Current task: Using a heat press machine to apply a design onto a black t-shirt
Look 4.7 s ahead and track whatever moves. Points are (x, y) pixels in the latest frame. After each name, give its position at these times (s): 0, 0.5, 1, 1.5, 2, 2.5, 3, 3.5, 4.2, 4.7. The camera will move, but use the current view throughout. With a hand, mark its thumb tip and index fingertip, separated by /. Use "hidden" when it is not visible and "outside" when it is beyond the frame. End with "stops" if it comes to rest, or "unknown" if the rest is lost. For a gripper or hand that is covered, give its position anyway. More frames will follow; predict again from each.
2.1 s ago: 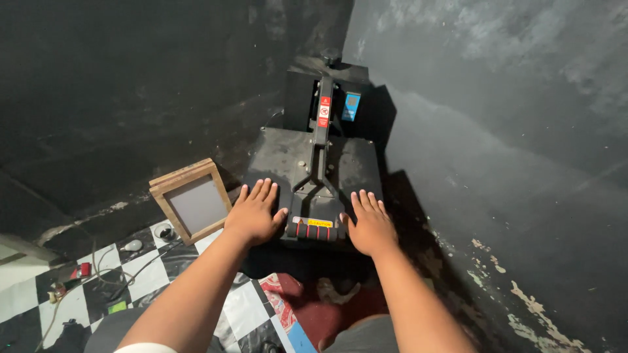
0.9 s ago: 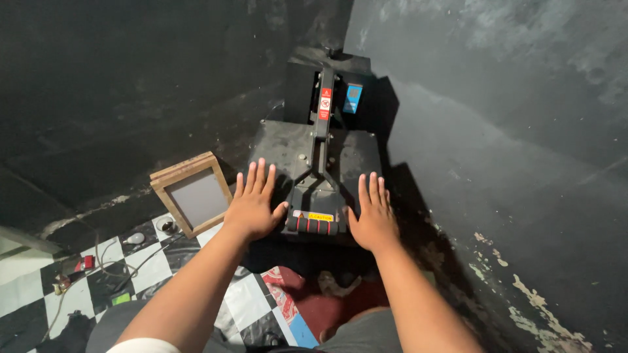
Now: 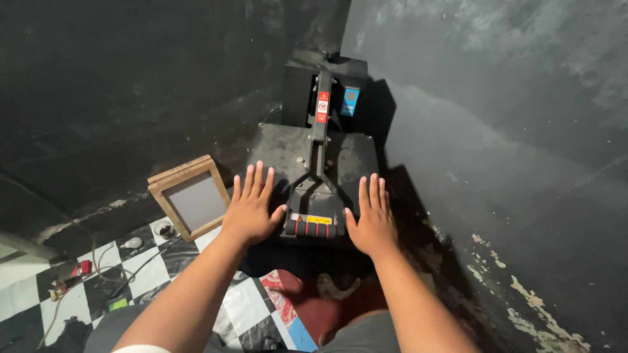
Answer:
left hand: (284, 207)/(269, 171) (286, 207)/(276, 183) (285, 208)/(276, 181) (284, 209)/(273, 176) (286, 208)/(276, 185) (284, 209)/(272, 176) (284, 211)/(274, 182) (289, 211)/(280, 186) (287, 211)/(278, 186) (285, 209)/(274, 173)
right hand: (347, 210)/(364, 179) (344, 213)/(352, 190) (343, 212)/(354, 185) (346, 211)/(360, 181) (344, 213)/(352, 191) (342, 212)/(360, 182) (342, 212)/(358, 185) (344, 215)/(356, 193) (343, 215)/(354, 191) (346, 210)/(363, 180)

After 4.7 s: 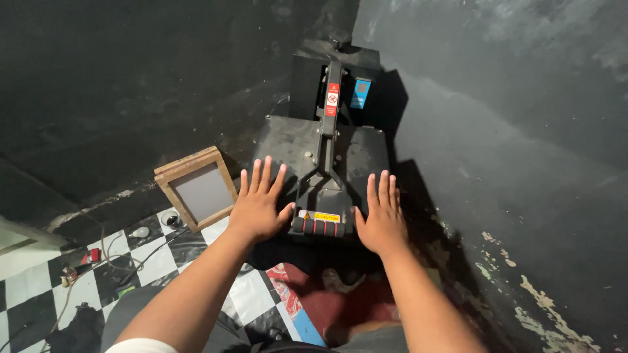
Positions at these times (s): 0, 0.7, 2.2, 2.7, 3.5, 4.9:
left hand: (293, 205)/(282, 168) (292, 203)/(276, 165) (335, 236)/(323, 223) (335, 238)/(324, 224) (336, 239)/(324, 225) (277, 192)/(268, 176)
right hand: (355, 207)/(373, 176) (356, 206)/(375, 175) (359, 213)/(359, 191) (347, 206)/(359, 180) (348, 209)/(357, 186) (349, 210)/(354, 188)

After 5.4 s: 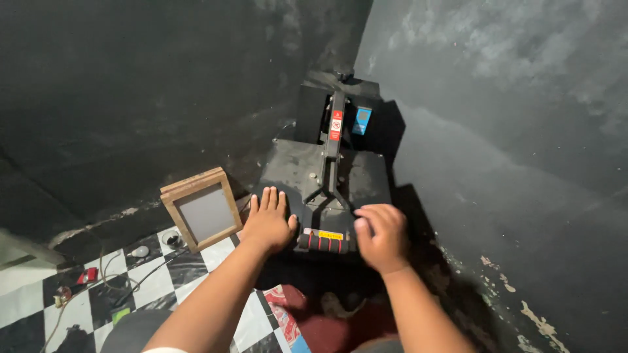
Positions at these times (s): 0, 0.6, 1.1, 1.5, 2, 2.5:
black heat press handle with red-striped grip: (323, 243) (326, 240) (327, 241) (332, 231) (327, 231) (327, 231)
left hand: (294, 217)/(280, 196) (297, 219)/(286, 195) (298, 220)/(289, 197) (295, 220)/(288, 197) (292, 215)/(284, 192) (248, 234)/(259, 226)
right hand: (356, 222)/(352, 215) (316, 250)/(321, 241) (316, 246)/(323, 245) (314, 240)/(326, 233) (393, 251)/(390, 233) (392, 256)/(388, 239)

